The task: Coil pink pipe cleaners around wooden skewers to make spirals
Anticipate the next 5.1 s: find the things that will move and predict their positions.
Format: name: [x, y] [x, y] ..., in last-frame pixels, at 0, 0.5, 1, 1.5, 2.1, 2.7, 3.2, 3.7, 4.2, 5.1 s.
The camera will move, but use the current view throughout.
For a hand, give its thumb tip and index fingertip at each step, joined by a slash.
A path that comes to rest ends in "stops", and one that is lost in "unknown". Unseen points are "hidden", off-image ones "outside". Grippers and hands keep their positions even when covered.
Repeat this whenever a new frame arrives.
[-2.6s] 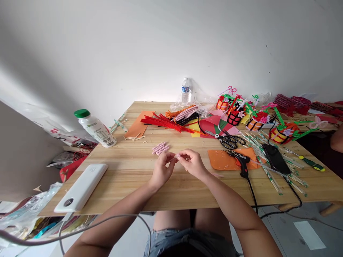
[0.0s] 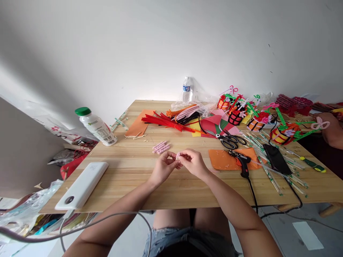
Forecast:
pink pipe cleaner: [178, 155] [178, 156] [179, 156] [199, 140] [197, 138] [197, 140] [192, 138] [190, 137] [189, 139] [180, 147]
left hand: [182, 161]/[175, 158] [179, 160]/[178, 162] [180, 159]/[181, 162] [178, 156]/[180, 160] [177, 156]/[177, 164] [179, 157]/[176, 163] [178, 161]/[180, 160] [178, 156]/[177, 163] [179, 162]/[181, 163] [180, 162]/[180, 163]
right hand: [179, 157]/[177, 157] [178, 157]/[177, 158] [182, 157]/[177, 158] [181, 155]/[181, 158] [179, 156]/[179, 158] [179, 157]/[178, 161] [180, 158]/[181, 162] [179, 158]/[179, 162] [181, 158]/[182, 162] [179, 161]/[183, 164]

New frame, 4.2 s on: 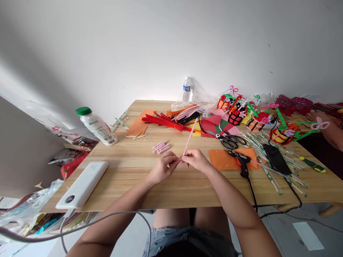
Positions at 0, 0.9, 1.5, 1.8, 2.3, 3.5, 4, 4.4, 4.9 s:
pink pipe cleaner: [189, 139] [180, 147] [182, 139] [185, 139] [183, 140] [179, 146] [178, 141] [181, 143] [184, 145]

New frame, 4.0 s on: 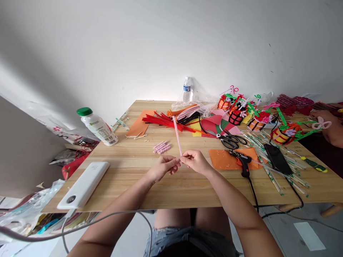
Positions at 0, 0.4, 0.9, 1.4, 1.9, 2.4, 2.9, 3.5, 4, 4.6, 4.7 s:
pink pipe cleaner: [178, 141] [182, 143] [184, 145] [184, 144] [184, 145] [184, 149] [184, 146] [185, 148] stops

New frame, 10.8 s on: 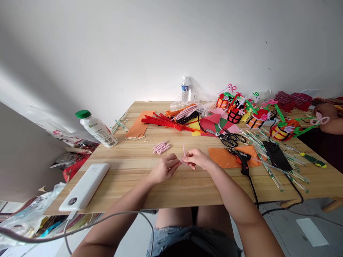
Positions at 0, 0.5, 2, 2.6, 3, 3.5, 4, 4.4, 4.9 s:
left hand: [180, 164]/[182, 166] [179, 164]/[183, 163] [180, 158]/[178, 166] [179, 164]/[183, 163] [178, 164]/[183, 162] [178, 156]/[179, 166] [178, 162]/[182, 162] stops

